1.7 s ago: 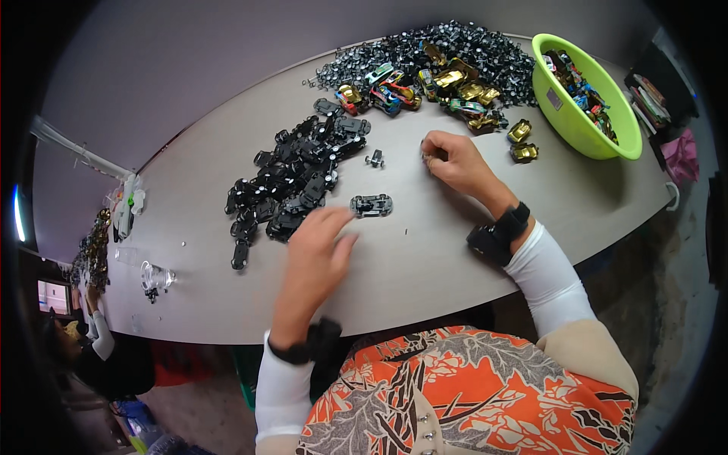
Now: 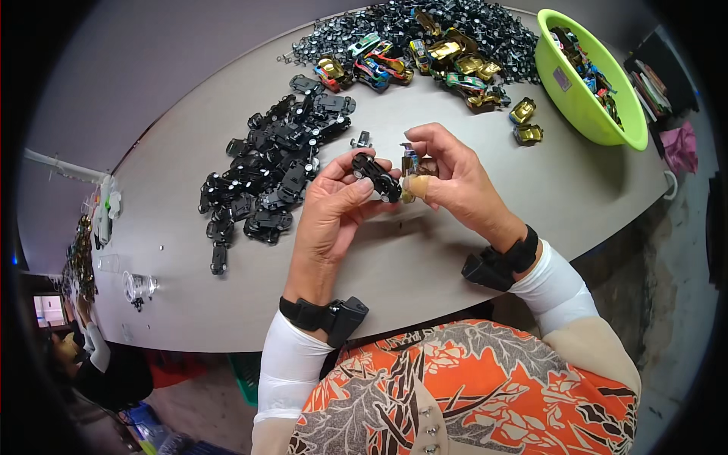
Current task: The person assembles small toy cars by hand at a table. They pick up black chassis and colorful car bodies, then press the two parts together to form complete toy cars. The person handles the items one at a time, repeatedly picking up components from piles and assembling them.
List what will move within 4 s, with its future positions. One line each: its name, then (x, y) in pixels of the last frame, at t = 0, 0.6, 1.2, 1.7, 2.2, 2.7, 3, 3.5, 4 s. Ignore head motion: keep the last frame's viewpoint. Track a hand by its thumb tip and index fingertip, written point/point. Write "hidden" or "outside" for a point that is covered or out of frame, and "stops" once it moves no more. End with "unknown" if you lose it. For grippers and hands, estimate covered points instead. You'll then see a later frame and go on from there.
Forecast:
black toy car chassis: (377, 177) (382, 183) (387, 184) (396, 202) (389, 201) (389, 204) (387, 197) (379, 199) (396, 209)
multicolored toy car body: (411, 171) (408, 174) (396, 187) (403, 200) (391, 197) (392, 199) (390, 191) (394, 196) (398, 202)
left hand: (371, 181)/(372, 150) (379, 188)/(378, 157) (387, 195)/(388, 161) (394, 202)/(400, 175) (400, 211)/(398, 191) (407, 211)/(403, 199) (396, 206)/(397, 193) (386, 188)/(387, 176) (405, 213)/(410, 203)
right hand: (407, 182)/(404, 141) (405, 188)/(395, 149) (400, 199)/(388, 167) (406, 190)/(403, 178) (418, 194)/(410, 195) (416, 200)/(413, 198) (412, 196)/(405, 189) (422, 190)/(422, 190) (423, 208)/(418, 209)

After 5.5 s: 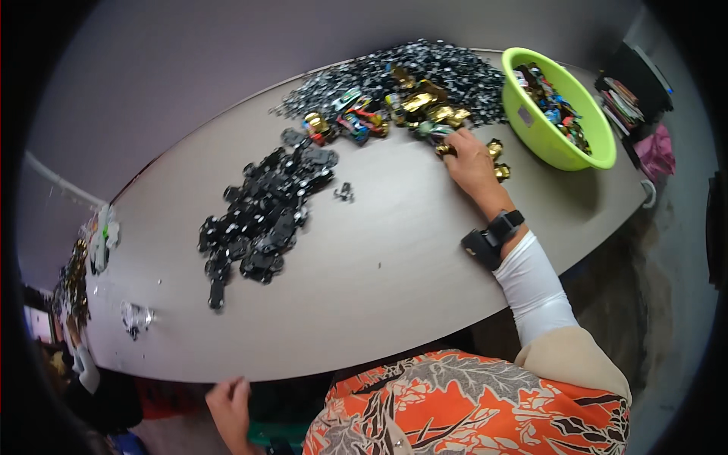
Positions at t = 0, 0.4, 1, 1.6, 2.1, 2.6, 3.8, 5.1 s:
yellow striped toy car body: hidden (392, 211) (412, 256) stops
toy car body with yellow spoiler: hidden hidden (411, 226) (424, 206) (422, 201) (412, 200) (387, 221) (386, 216)
black toy car chassis: hidden hidden hidden (289, 220) (316, 202) (333, 209) (373, 221) (369, 228)
left hand: (245, 388)/(243, 383) (335, 233)/(332, 223) (348, 208)/(363, 185) (295, 228)/(281, 213) (323, 207)/(304, 204) (321, 217)/(322, 203) (370, 235)/(372, 213) (371, 236)/(371, 206)
right hand: (456, 152)/(451, 143) (401, 206)/(394, 198) (421, 216)/(401, 214) (434, 203)/(426, 194) (429, 206)/(425, 196) (413, 214)/(402, 195) (388, 236)/(381, 217) (390, 235)/(387, 208)

